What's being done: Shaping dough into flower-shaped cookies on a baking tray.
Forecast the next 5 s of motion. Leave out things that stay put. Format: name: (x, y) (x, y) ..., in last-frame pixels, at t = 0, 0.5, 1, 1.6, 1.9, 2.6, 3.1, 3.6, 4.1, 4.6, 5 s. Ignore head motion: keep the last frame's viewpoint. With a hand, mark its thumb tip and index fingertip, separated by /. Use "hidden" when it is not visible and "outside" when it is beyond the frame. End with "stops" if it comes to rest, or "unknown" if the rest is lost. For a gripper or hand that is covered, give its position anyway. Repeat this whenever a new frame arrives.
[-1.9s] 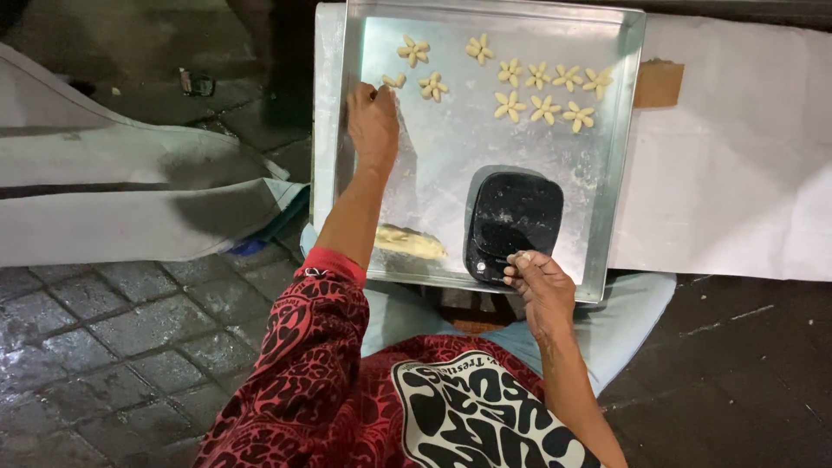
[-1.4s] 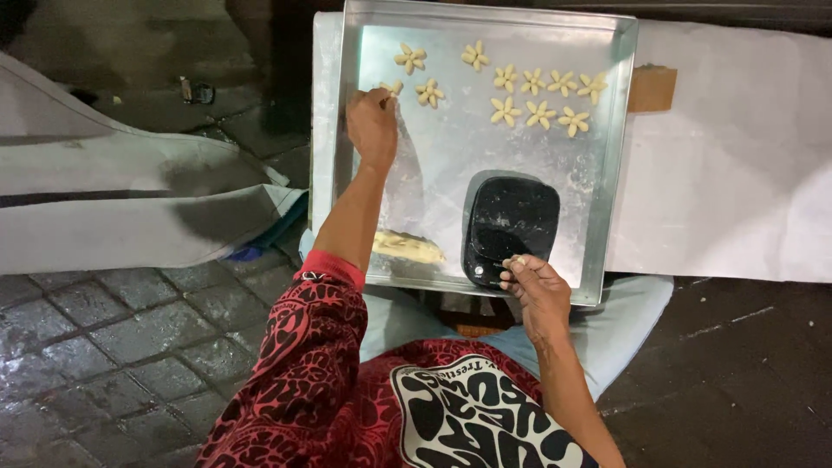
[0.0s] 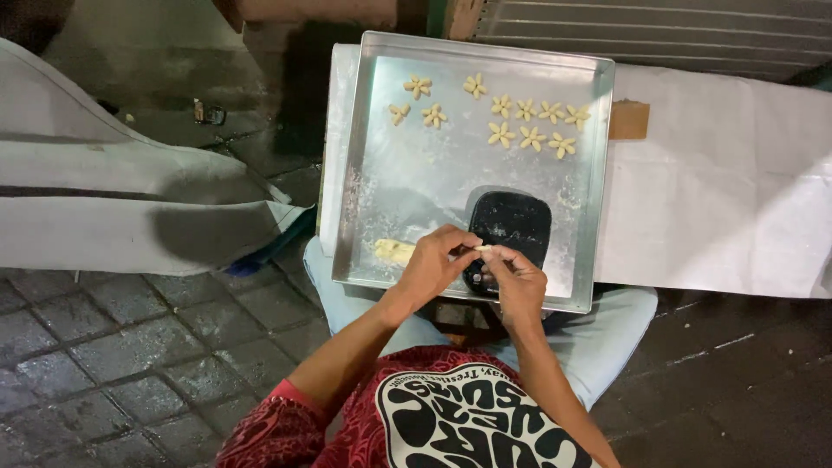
large lump of dough: (397, 252) (397, 252) (397, 252) (397, 252) (426, 254) (416, 250) (414, 256) (422, 253) (431, 256) (422, 250) (422, 250)
small metal cutting blade: hidden hidden hidden hidden (447, 260) (445, 256) (443, 253) (450, 261) (458, 270) (474, 263) (546, 279)
small dough petal: (482, 248) (407, 125) (405, 122) hidden hidden hidden hidden hidden hidden hidden hidden
left hand: (477, 251)/(477, 237) (413, 127)/(407, 128) (413, 123)/(404, 123) (412, 143)/(380, 115) (423, 261)/(430, 227) (430, 262)/(437, 243) (430, 261)/(431, 238) (439, 272)/(441, 268) (434, 271)/(435, 261) (412, 237)/(408, 231) (393, 187)/(377, 179)
right hand: (486, 254)/(490, 250) (514, 257)/(515, 250) (517, 259)/(517, 253) (509, 261)/(511, 253) (448, 274)/(452, 257) (442, 263)/(446, 260) (449, 257)/(452, 252) (444, 271)/(447, 261) (451, 277)/(447, 266) (492, 270)/(485, 262) (540, 265)/(538, 260)

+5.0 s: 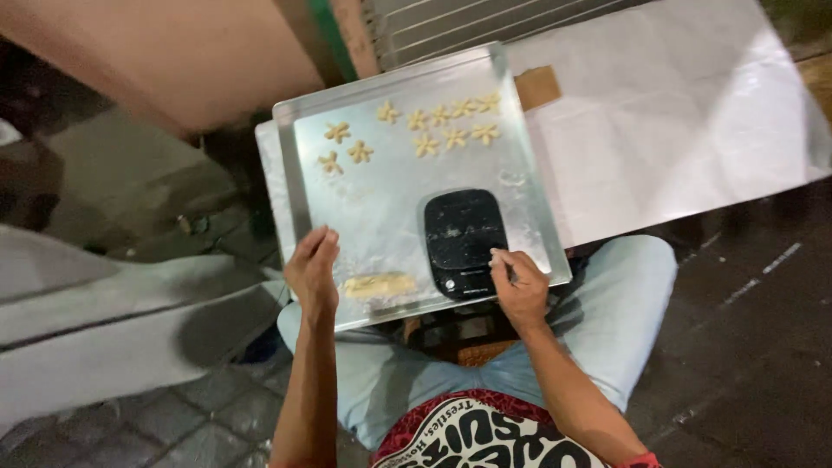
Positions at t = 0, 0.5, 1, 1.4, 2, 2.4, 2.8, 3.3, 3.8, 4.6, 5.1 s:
large lump of dough: (380, 285) (380, 285) (380, 285) (383, 283) (381, 278) (390, 288) (371, 316) (342, 323) (421, 310) (405, 350) (413, 340)
left hand: (334, 233)/(321, 230) (319, 163)/(316, 159) (320, 162)/(324, 153) (402, 288)/(392, 260) (393, 285)/(385, 265) (397, 300)/(386, 270) (389, 307)/(381, 298) (367, 306)/(351, 297) (402, 329)/(382, 287) (407, 328)/(412, 336) (439, 355)/(435, 349)
right hand: (498, 257)/(494, 253) (498, 253)/(492, 249) (495, 251)/(489, 246) (484, 256)/(483, 245) (401, 294)/(398, 262) (403, 284)/(402, 270) (378, 342)/(379, 302) (387, 346)/(384, 292) (395, 318)/(404, 320) (408, 380)/(410, 378) (426, 385)/(434, 385)

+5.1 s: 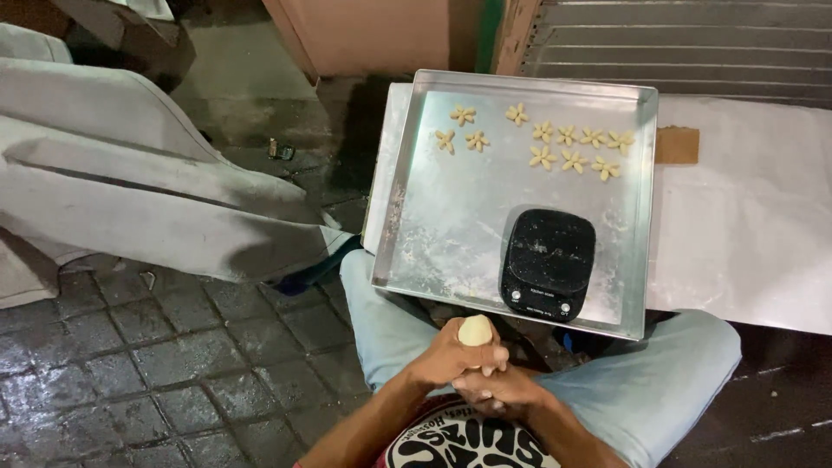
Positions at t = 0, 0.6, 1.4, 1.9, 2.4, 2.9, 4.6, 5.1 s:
black digital kitchen scale: (547, 264) (547, 264) (547, 264) (547, 264) (547, 264) (547, 264) hidden outside
large lump of dough: (476, 335) (468, 306) (469, 298) (445, 275) (434, 246) stops
small dough petal: hidden hidden hidden (512, 306) (461, 338) hidden hidden hidden
left hand: (501, 357)/(496, 351) (493, 331)/(482, 302) (495, 315)/(474, 306) (463, 298)/(441, 269) (457, 299)/(460, 282) (460, 334)/(463, 323) (478, 337)/(471, 315) (506, 313)/(494, 314)
right hand: (462, 385)/(469, 389) (473, 351)/(468, 349) (485, 325)/(484, 315) (514, 312)/(513, 296) (468, 340)/(464, 325) (488, 329)/(484, 322) unknown

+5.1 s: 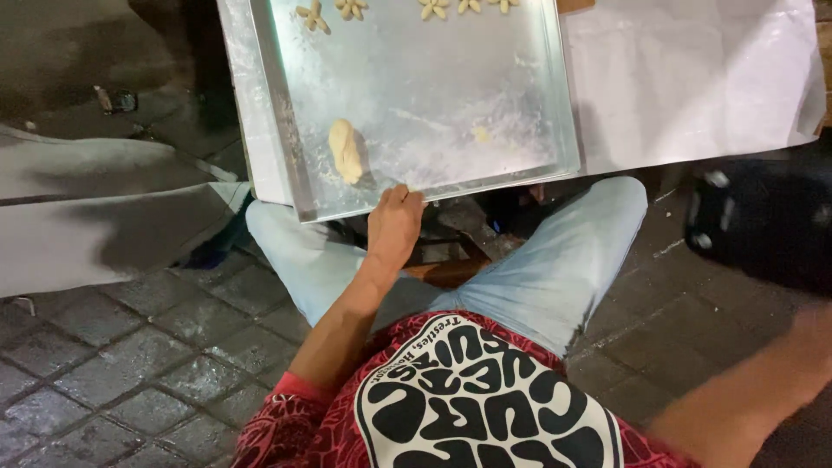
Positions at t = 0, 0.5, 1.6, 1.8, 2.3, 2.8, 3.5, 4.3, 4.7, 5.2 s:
black digital kitchen scale: (764, 221) (519, 63) (414, 88) stops
small metal cutting blade: hidden hidden hidden (547, 211) (532, 232) (473, 207) hidden hidden hidden hidden
left hand: (427, 202)/(415, 207) (411, 251)/(407, 241) (442, 278)/(429, 269) (441, 290)/(432, 288) (463, 299)/(465, 297) (436, 231)/(437, 223) (440, 172)/(459, 160) (410, 168)/(444, 143) (428, 169)/(448, 154) (435, 164)/(444, 132)
right hand: outside/(828, 163) (564, 8)/outside (569, 136)/(570, 140) (563, 195)/(558, 207) (545, 222)/(540, 225) (488, 203)/(486, 205) (468, 190)/(457, 96) (426, 201)/(428, 111) (435, 184)/(431, 88) (440, 181)/(430, 91)

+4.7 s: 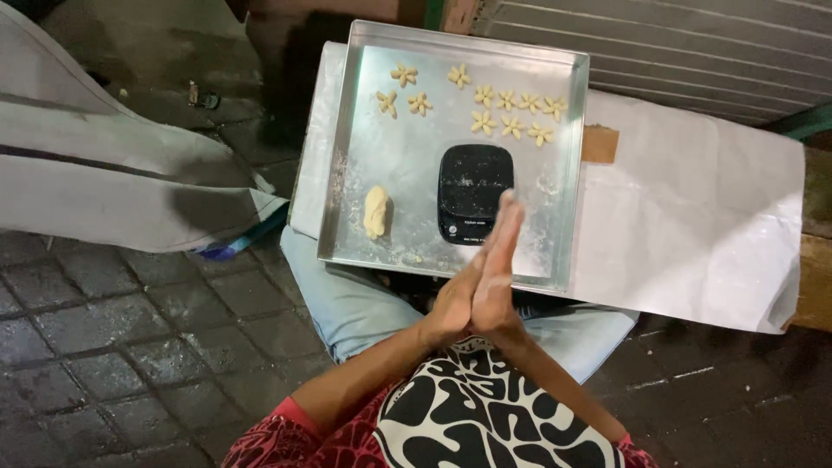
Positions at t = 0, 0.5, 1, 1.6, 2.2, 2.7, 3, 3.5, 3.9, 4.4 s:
partly formed dough flower: (386, 103) (386, 103) (386, 103) (386, 103) (386, 103) (388, 105) (389, 106) (390, 107) (391, 107) (383, 120)
small dough petal: hidden hidden (455, 256) (477, 245) hidden hidden hidden (381, 90) (380, 93) hidden
left hand: (491, 260)/(502, 251) (494, 257)/(502, 232) (422, 213)/(478, 202) (468, 257)/(468, 236) (397, 152)/(393, 152) (393, 100)/(384, 98) (384, 100)/(386, 99) (380, 125)/(380, 115) (386, 111)/(384, 107) (372, 105)/(380, 95)
right hand: (507, 279)/(519, 206) (511, 277)/(517, 207) (483, 239)/(480, 207) (476, 254)/(482, 240) (615, 287)/(610, 288) (627, 307)/(618, 305) stops

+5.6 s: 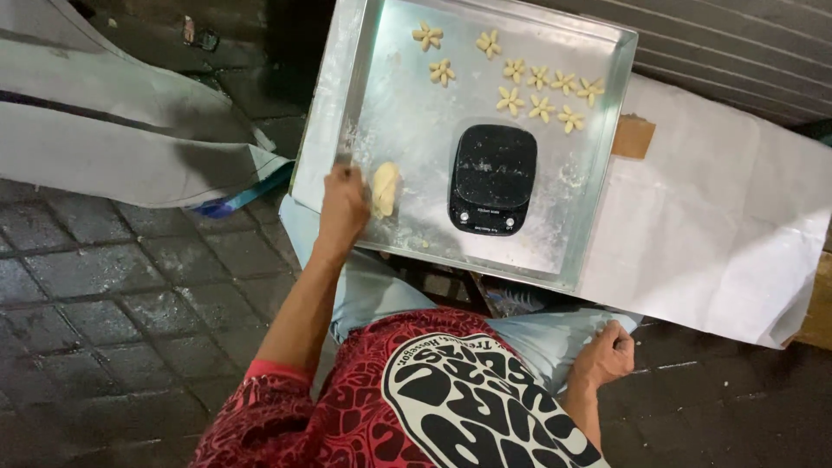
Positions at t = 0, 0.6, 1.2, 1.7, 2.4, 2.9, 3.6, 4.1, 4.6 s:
left hand: (364, 192)/(363, 179) (390, 225)/(380, 213) (378, 209)/(374, 205) (411, 238)/(405, 225) (452, 248)/(456, 233) (469, 271)/(488, 239) (478, 296)/(494, 258) (448, 262)/(479, 268) (473, 247)/(495, 239)
right hand: (617, 324)/(606, 330) (529, 277)/(528, 272) (395, 238)/(394, 208) (413, 234)/(414, 222) (450, 235)/(441, 243) (469, 291)/(488, 216) (478, 338)/(509, 274) (452, 267)/(475, 222) (511, 285)/(528, 222)

